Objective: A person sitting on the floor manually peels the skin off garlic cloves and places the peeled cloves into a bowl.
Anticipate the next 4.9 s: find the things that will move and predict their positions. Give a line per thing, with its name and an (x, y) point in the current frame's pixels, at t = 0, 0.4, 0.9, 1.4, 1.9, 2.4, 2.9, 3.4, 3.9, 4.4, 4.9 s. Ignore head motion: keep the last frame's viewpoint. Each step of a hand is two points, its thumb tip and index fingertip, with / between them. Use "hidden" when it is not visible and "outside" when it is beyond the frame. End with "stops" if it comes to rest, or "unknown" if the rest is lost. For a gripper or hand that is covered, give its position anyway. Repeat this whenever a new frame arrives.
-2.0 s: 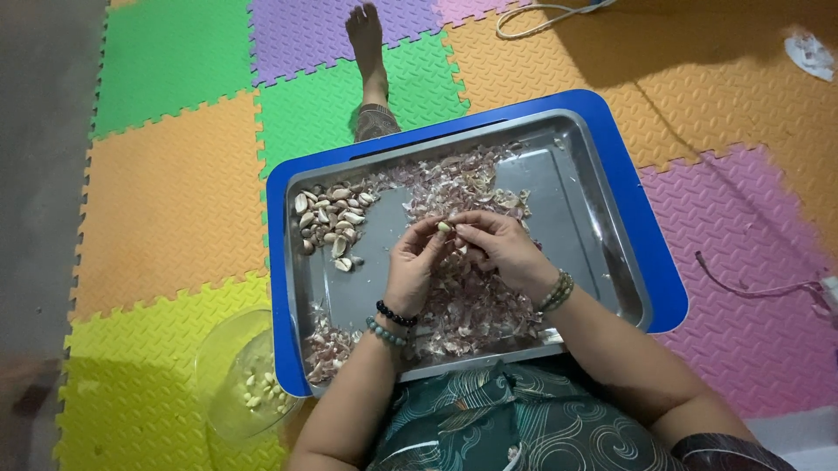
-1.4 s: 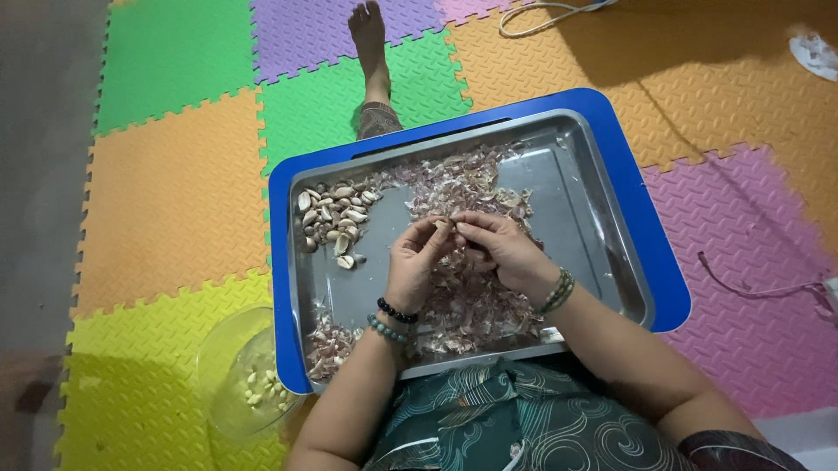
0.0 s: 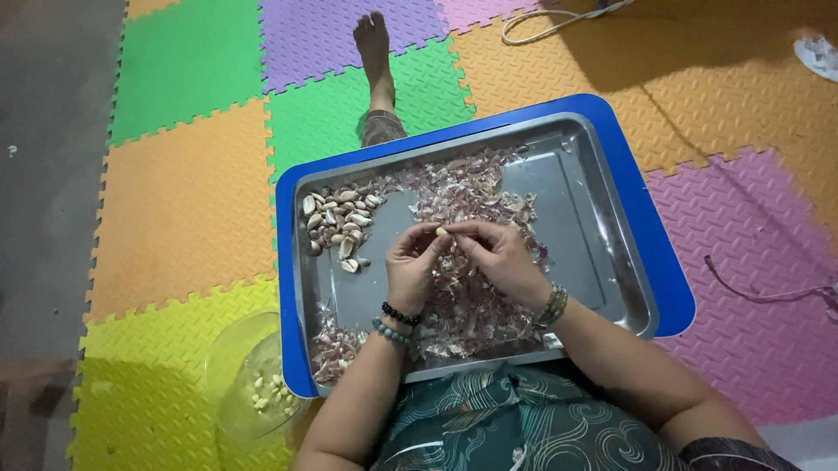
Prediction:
right hand: (459, 242)/(448, 232) (458, 236)/(450, 223) (462, 240)/(449, 232) (464, 230)/(452, 224) (461, 234)/(451, 225) (462, 232)/(452, 225) (471, 227)/(461, 217) (459, 244)/(445, 229) (455, 241)/(444, 231) (458, 235)/(447, 228) (468, 228)/(457, 219)

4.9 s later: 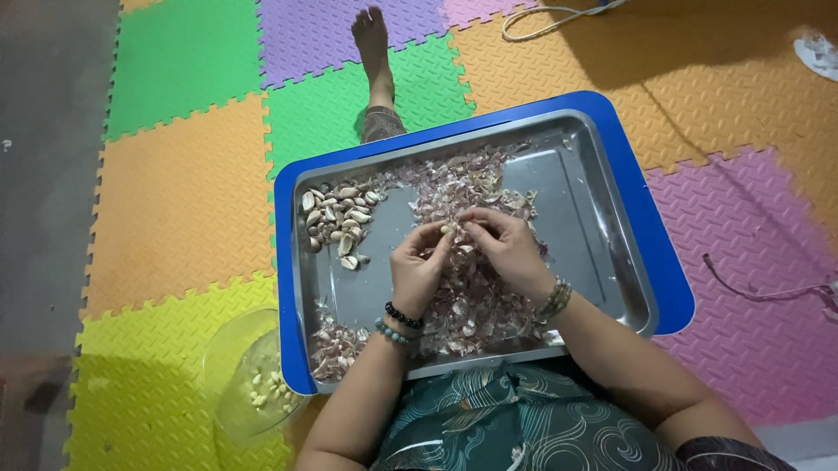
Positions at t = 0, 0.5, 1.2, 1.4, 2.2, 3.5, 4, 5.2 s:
left hand: (453, 235)/(447, 221) (439, 225)/(433, 219) (452, 228)/(446, 222) (454, 232)/(451, 225) (437, 227)/(439, 211) (306, 271)/(305, 272) (363, 258)/(364, 254) (358, 248)/(370, 239)

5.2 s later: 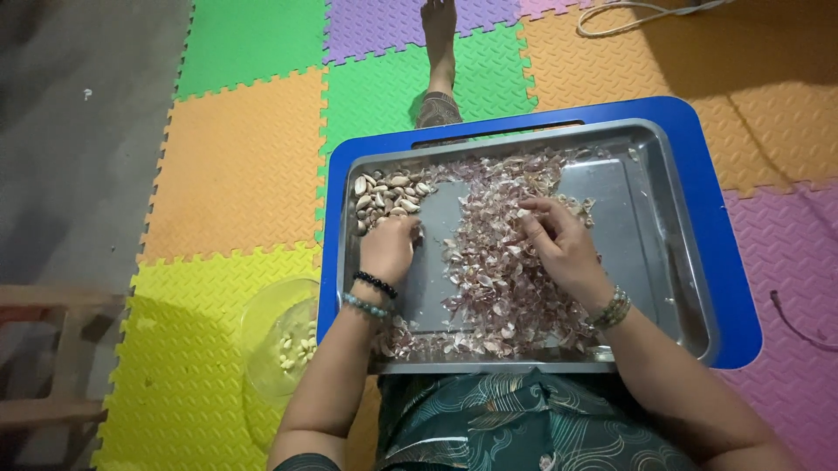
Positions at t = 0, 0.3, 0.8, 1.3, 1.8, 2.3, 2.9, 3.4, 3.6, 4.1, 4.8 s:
small purplish garlic clove: hidden hidden hidden (418, 175) (518, 205) (511, 217) stops
left hand: (406, 233)/(419, 226) (411, 204)/(412, 194) (418, 194)/(426, 187) (422, 185)/(418, 179) (518, 210)/(510, 198) (517, 222)/(508, 207) (514, 221)/(510, 215) (517, 223)/(510, 210) (517, 223)/(509, 211) (509, 223)/(505, 211) (508, 226)/(504, 213)

